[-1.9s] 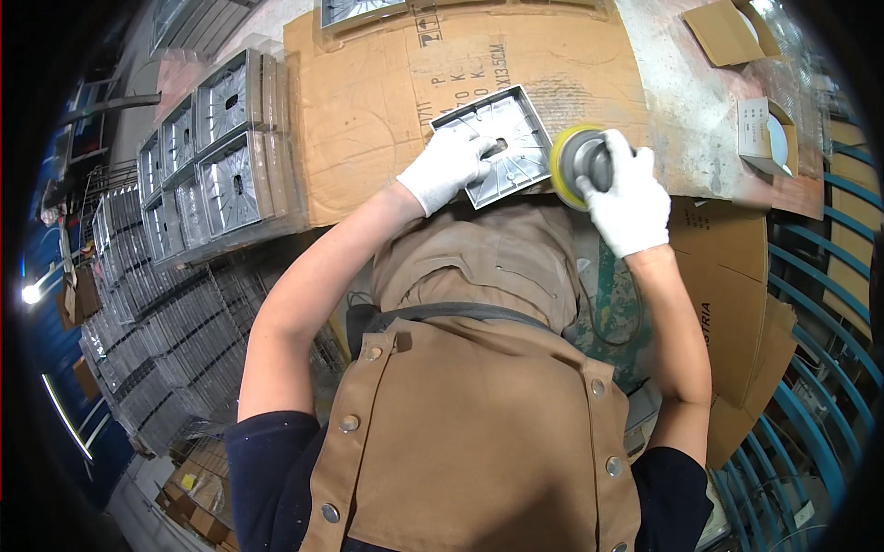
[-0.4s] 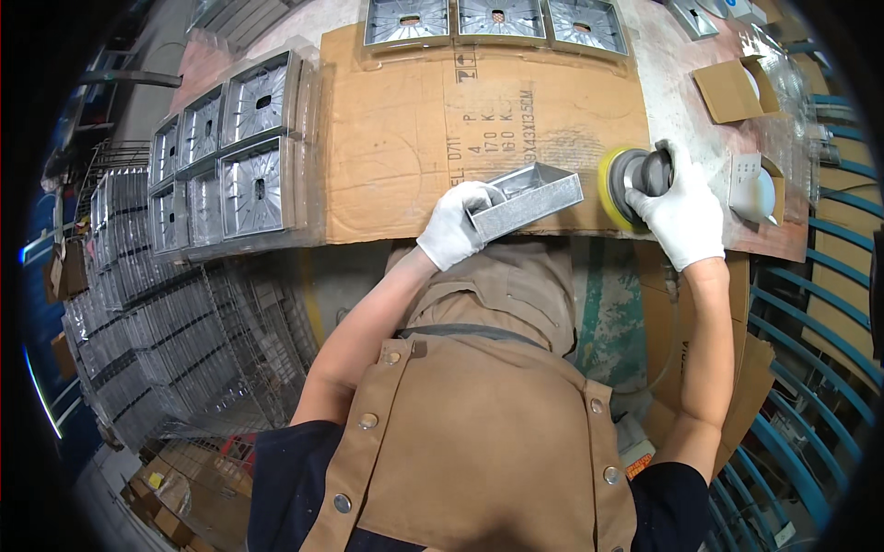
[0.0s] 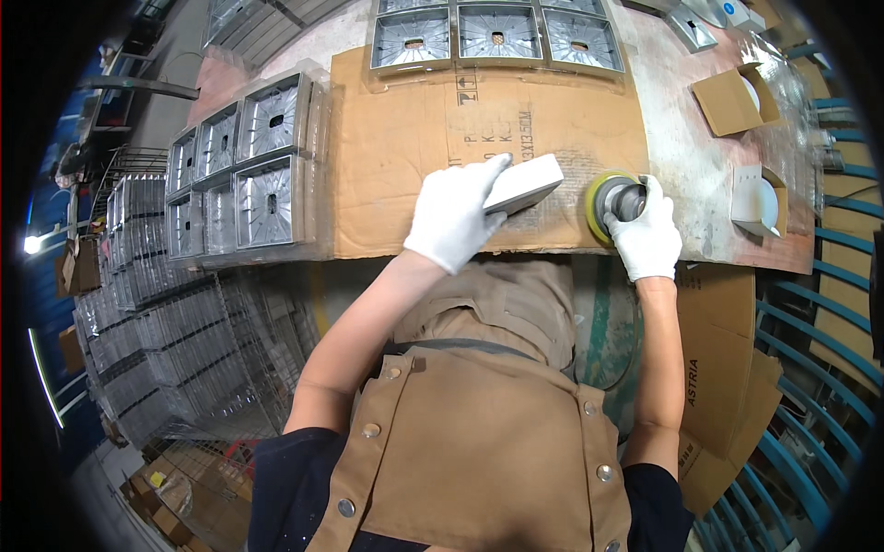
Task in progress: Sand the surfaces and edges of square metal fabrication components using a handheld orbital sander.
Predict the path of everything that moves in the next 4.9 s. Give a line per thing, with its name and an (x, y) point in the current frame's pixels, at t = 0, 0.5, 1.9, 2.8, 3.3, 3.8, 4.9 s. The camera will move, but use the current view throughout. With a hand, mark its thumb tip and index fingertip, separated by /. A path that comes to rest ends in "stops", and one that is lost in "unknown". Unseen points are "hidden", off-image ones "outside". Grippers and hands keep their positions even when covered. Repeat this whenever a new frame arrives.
square metal tray component: (524, 186) (529, 196) (534, 191) (555, 182) (565, 172) (557, 184) (539, 192)
orbital sander with yellow pad: (616, 206) (629, 211) (549, 207) (512, 227) (501, 221) (527, 232) (598, 181)
left hand: (498, 214)/(505, 156) (533, 223)/(512, 192) (522, 211)/(515, 195) (525, 201)/(518, 198) (522, 202)/(520, 196) (524, 207)/(520, 199) (515, 184)/(514, 181)
right hand: (612, 215)/(644, 176) (624, 218)/(658, 186) (566, 231)/(561, 167) (534, 250)/(513, 187) (526, 249)/(503, 187) (551, 259)/(532, 197) (606, 198)/(614, 140)

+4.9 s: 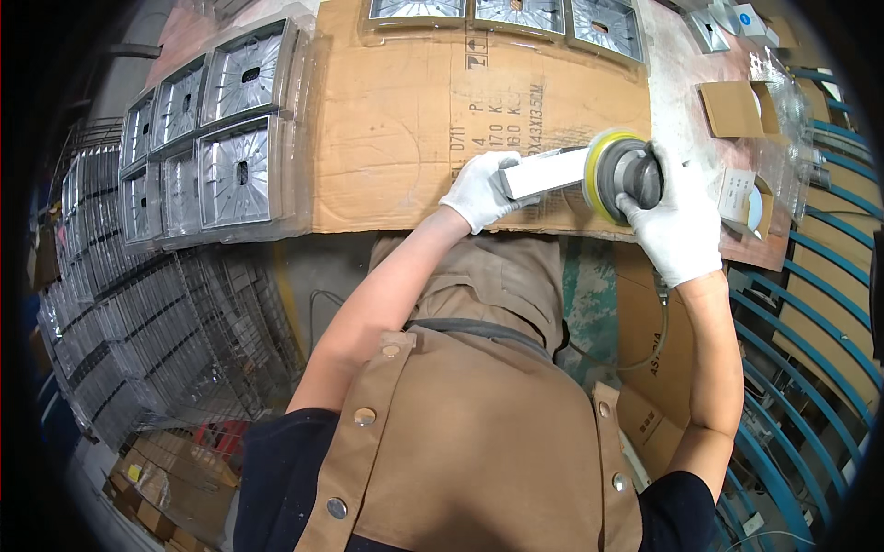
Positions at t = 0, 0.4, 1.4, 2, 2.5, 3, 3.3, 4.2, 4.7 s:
square metal tray component: (550, 174) (539, 174) (545, 175) (541, 174) (593, 157) (549, 172) (555, 170) (586, 163) (550, 166)
orbital sander with yellow pad: (623, 177) (605, 177) (616, 205) (621, 187) (509, 169) (643, 162) (519, 174) (626, 195) (660, 192)
left hand: (526, 162)/(524, 158) (534, 199)/(528, 182) (520, 190)/(523, 178) (522, 198)/(523, 176) (529, 175)/(531, 155) (520, 178)/(527, 175) (532, 188)/(534, 156) (562, 184)/(564, 155) (524, 182)/(520, 169)
right hand: (627, 194)/(647, 140) (616, 203)/(627, 138) (626, 223)/(644, 168) (630, 207)/(646, 155) (545, 196)/(534, 143) (635, 176)/(666, 121) (540, 197)/(542, 131) (620, 208)/(660, 176) (652, 203)/(695, 165)

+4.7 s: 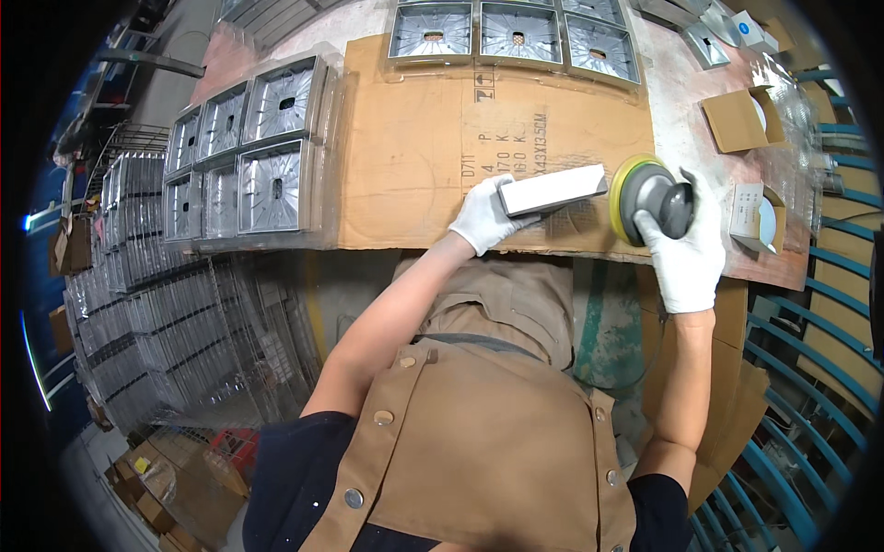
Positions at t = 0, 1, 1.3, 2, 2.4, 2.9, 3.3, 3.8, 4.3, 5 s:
square metal tray component: (552, 190) (513, 209) (544, 206) (537, 207) (516, 209) (510, 209) (506, 209) (531, 201) (547, 199) (544, 203)
orbital sander with yellow pad: (652, 203) (543, 193) (595, 181) (580, 176) (546, 197) (536, 186) (561, 183) (599, 186) (617, 172) (607, 207)
right hand: (645, 215)/(683, 172) (557, 224)/(553, 166) (608, 193)/(613, 138) (595, 190)/(594, 134) (570, 223)/(562, 160) (551, 206)/(546, 159) (567, 204)/(572, 157) (613, 201)/(627, 146) (622, 177)/(635, 134) (618, 224)/(636, 162)

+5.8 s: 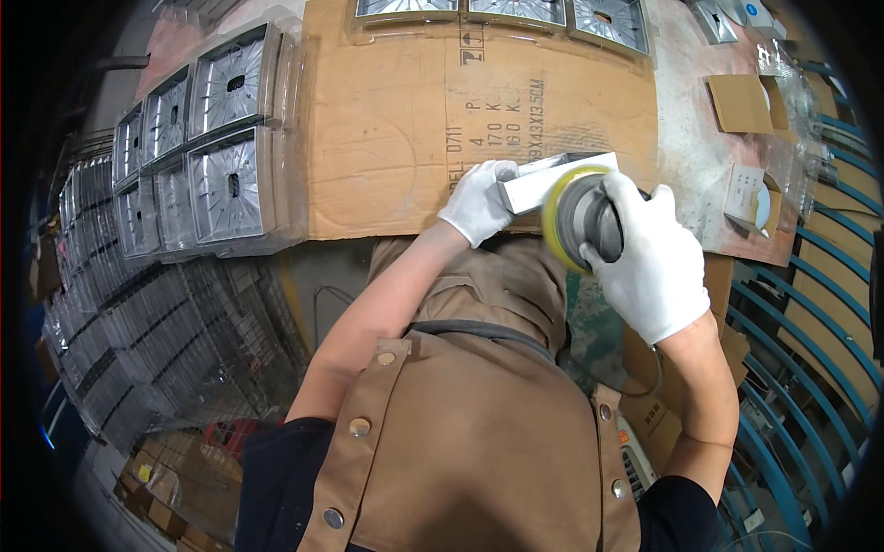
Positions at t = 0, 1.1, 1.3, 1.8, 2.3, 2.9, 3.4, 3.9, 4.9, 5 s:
square metal tray component: (546, 181) (524, 183) (533, 186) (518, 186) (527, 180) (555, 174) (543, 175) (545, 175) (563, 178) (564, 175)
orbital sander with yellow pad: (586, 219) (571, 212) (597, 197) (602, 176) (621, 166) (629, 185) (625, 217) (573, 225) (631, 182) (629, 180)
left hand: (513, 203)/(517, 182) (513, 197)/(520, 183) (515, 200)/(520, 184) (511, 194)/(505, 172) (513, 196)/(513, 179) (544, 210)/(526, 168) (547, 210)/(529, 176) (537, 200)/(527, 179) (555, 209)/(542, 146) (554, 208)/(544, 142)
right hand: (608, 242)/(608, 188) (595, 240)/(599, 182) (602, 219)/(614, 156) (605, 202)/(617, 147) (629, 177)/(654, 128) (626, 194)/(661, 160) (632, 237)/(665, 175) (590, 253)/(601, 181) (625, 196)/(665, 161) (623, 193)/(661, 159)

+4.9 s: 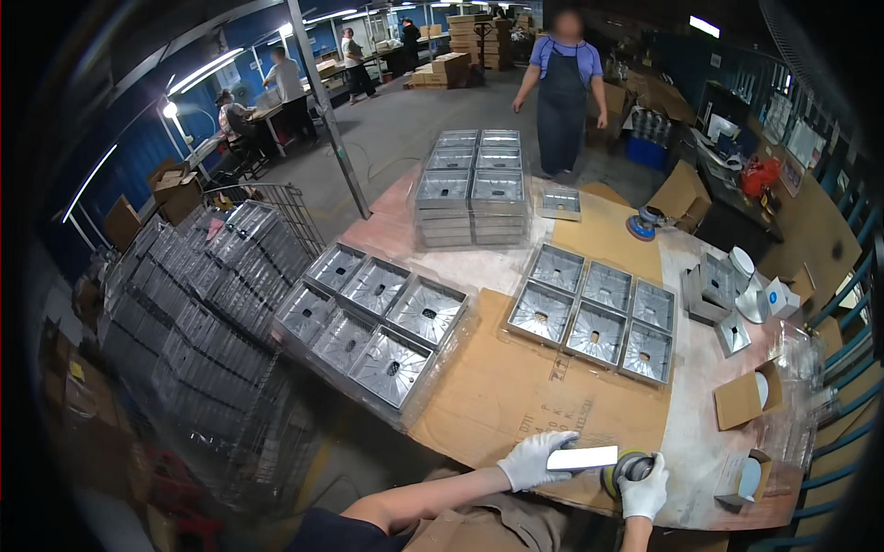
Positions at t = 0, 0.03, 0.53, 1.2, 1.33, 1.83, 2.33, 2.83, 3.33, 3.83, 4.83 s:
square metal tray component: (581, 458) (583, 457) (596, 457) stops
left hand: (570, 477)/(575, 437) (570, 476)/(577, 435) (573, 472)/(595, 448) (575, 471)/(594, 445) (578, 470)/(598, 443) (567, 466)/(595, 437) (583, 467)/(605, 435) (592, 466)/(608, 432) unknown

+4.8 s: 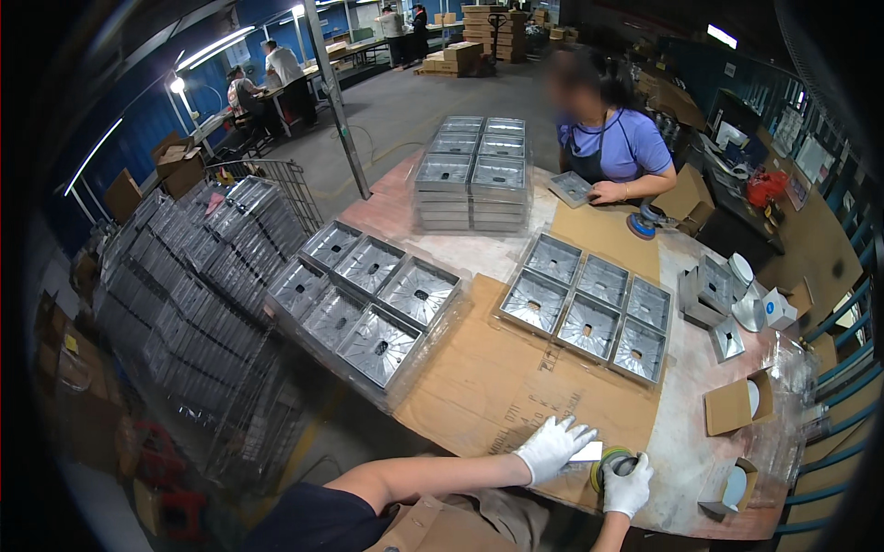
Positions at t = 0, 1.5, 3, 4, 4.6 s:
square metal tray component: (583, 453) (530, 384) (485, 383) stops
orbital sander with yellow pad: (615, 468) (626, 478) (581, 466) (576, 467) (572, 483)
round pale sanding disc: hidden (630, 467) hidden (553, 457) (506, 453)
left hand: (571, 462)/(593, 430) (520, 417)/(538, 402) (594, 451)/(576, 439) (564, 465)/(542, 459) (465, 437)/(473, 435)
right hand: (609, 470)/(645, 456) (652, 477)/(642, 466) (586, 460)/(598, 448) (581, 465)/(595, 448) (572, 492)/(587, 458)

